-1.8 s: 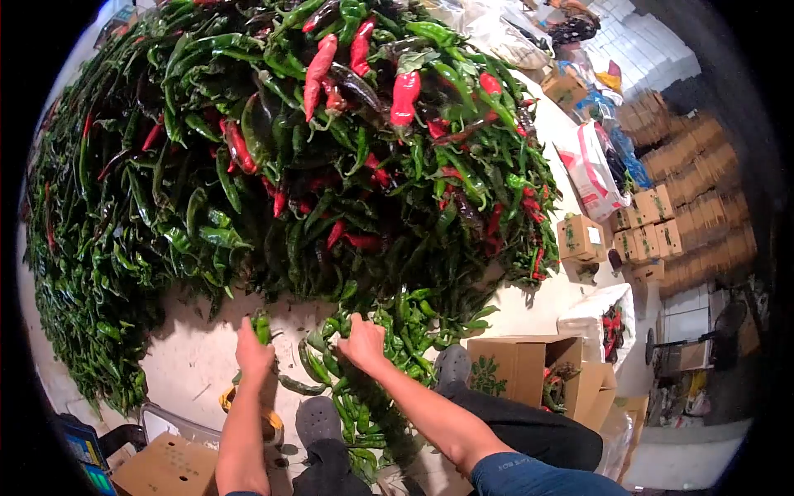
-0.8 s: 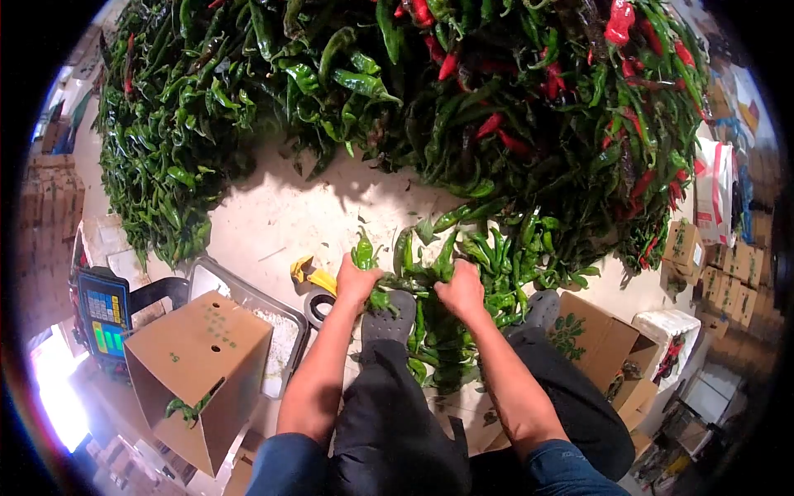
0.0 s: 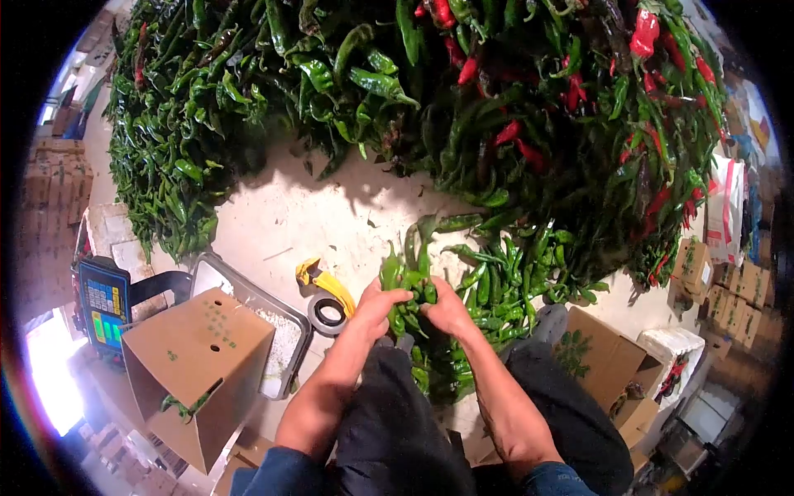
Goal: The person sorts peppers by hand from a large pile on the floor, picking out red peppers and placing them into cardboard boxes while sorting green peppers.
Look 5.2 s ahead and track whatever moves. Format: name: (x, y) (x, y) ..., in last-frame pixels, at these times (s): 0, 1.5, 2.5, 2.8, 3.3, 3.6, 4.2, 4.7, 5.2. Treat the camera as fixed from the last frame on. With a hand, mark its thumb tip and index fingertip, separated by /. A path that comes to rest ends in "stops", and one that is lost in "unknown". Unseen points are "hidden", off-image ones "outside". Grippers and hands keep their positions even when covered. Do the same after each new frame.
bunch of green peppers: (408, 279) (182, 330) (181, 405) (181, 405) hidden hidden hidden hidden hidden
pair of dark green peppers: hidden hidden (401, 263) (406, 251) (425, 242) (564, 348) hidden (719, 411) (715, 411)
left hand: (410, 295)/(408, 275) (179, 459)/(72, 379) (372, 361)/(373, 344) (402, 330)/(405, 326) (397, 336)/(399, 331) (379, 330)/(383, 320) outside/(674, 464) (681, 456)/(688, 422) (684, 452)/(687, 426)
right hand: (424, 306)/(425, 280) (156, 464)/(65, 351) (411, 291)/(430, 283) (405, 284)/(417, 278) (415, 260)/(430, 247) (543, 378)/(545, 353) unknown

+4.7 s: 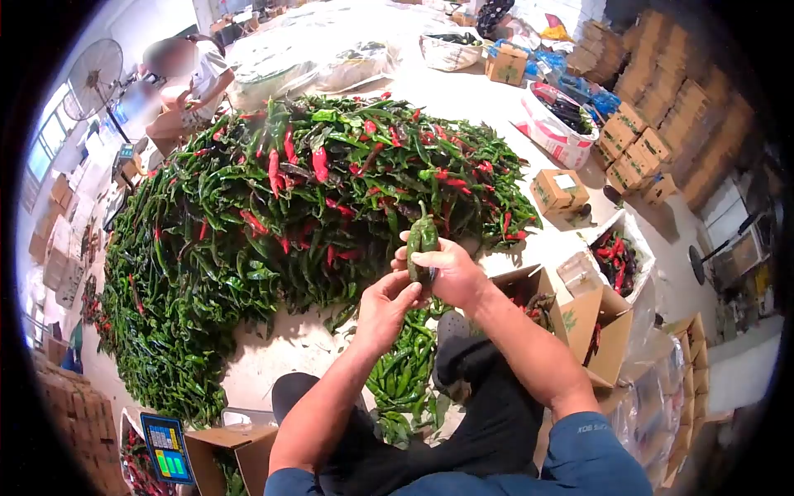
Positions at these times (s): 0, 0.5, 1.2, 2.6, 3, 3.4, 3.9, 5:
pair of dark green peppers: (422, 248) (418, 251) (399, 231) (544, 333) hidden hidden hidden hidden
left hand: (418, 285)/(418, 273) (410, 282)/(411, 274) (399, 291)/(402, 274) (425, 304)/(425, 296) (431, 307)/(432, 302) (429, 304)/(429, 299) (438, 313)/(436, 304) (453, 321)/(448, 311)
right hand: (420, 252)/(405, 236) (430, 234)/(404, 240) (384, 254)/(396, 263) (537, 345)/(541, 341) (553, 312)/(558, 313) (537, 288)/(535, 292) (509, 304)/(514, 299) (552, 283)/(558, 282)

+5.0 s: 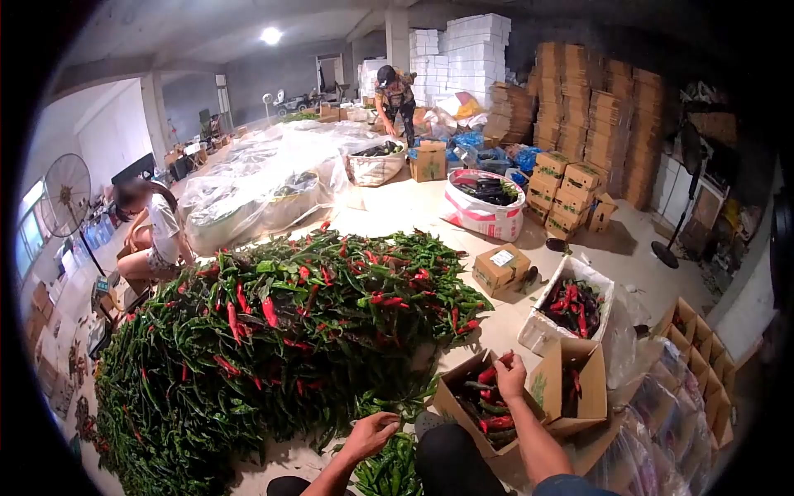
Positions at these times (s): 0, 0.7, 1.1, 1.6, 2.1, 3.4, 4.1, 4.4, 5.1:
long red pepper: (493, 370) (486, 375) (471, 383) (486, 370) (503, 363) (484, 392) (470, 393) (471, 389) (472, 398)
left hand: (399, 423)/(398, 416) (398, 426)/(394, 419) (400, 429)/(397, 422) (404, 434)/(400, 423) (407, 438)/(404, 426) (410, 441)/(407, 429) (404, 439)/(401, 426) (405, 441)/(402, 426) (399, 439)/(396, 423)
right hand: (497, 362)/(503, 359) (502, 365)/(507, 367) (455, 384)/(457, 384) (500, 362)/(496, 365) (517, 360)/(509, 364) (494, 399)/(498, 392) (470, 399)/(477, 394) (472, 394)/(481, 392) (463, 415)/(469, 407)

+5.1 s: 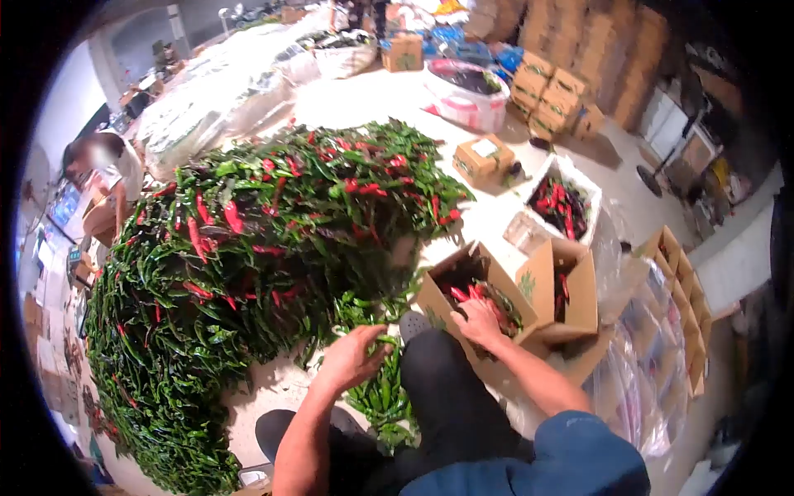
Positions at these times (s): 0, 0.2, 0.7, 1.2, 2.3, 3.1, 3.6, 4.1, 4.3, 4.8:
open cardboard box of red and dark peppers: (474, 298) (477, 296) (512, 297) stops
small green pepper: hidden hidden (408, 277) (400, 264) (506, 247) hidden hidden hidden hidden hidden
curved dark green pepper: hidden hidden hidden hidden hidden hidden (381, 420) (377, 394) (369, 367) (509, 262)
left hand: (389, 350)/(384, 330) (392, 351)/(388, 331) (344, 331)/(336, 312) (307, 333)/(300, 316) (325, 339)/(318, 322) (349, 397)/(351, 412) (360, 420)/(364, 418) (331, 399)/(333, 399) (336, 390)/(339, 390) (342, 390)/(344, 391)
right hand: (453, 315)/(459, 306) (455, 330)/(463, 326) (488, 296)/(494, 298) (400, 287)/(396, 283) (517, 244)/(526, 231) (380, 361)/(406, 357) (395, 420)/(393, 419) (382, 405)/(375, 404) (375, 376)/(363, 373) (501, 233)/(496, 247)

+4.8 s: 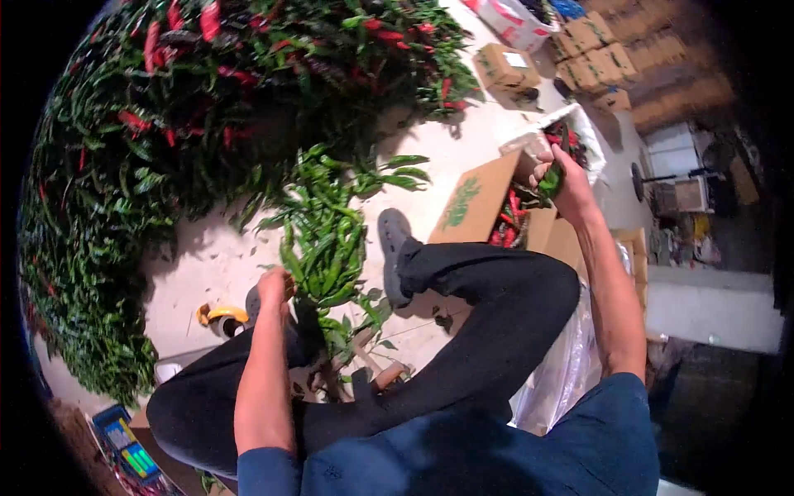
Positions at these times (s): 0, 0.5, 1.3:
curved dark green pepper: (550, 179) (563, 216) hidden
left hand: (283, 269)/(286, 271) (289, 268)/(293, 270) (317, 340)/(315, 346)
right hand: (556, 144)/(540, 156) (572, 202)/(561, 202) (381, 288)/(383, 280)

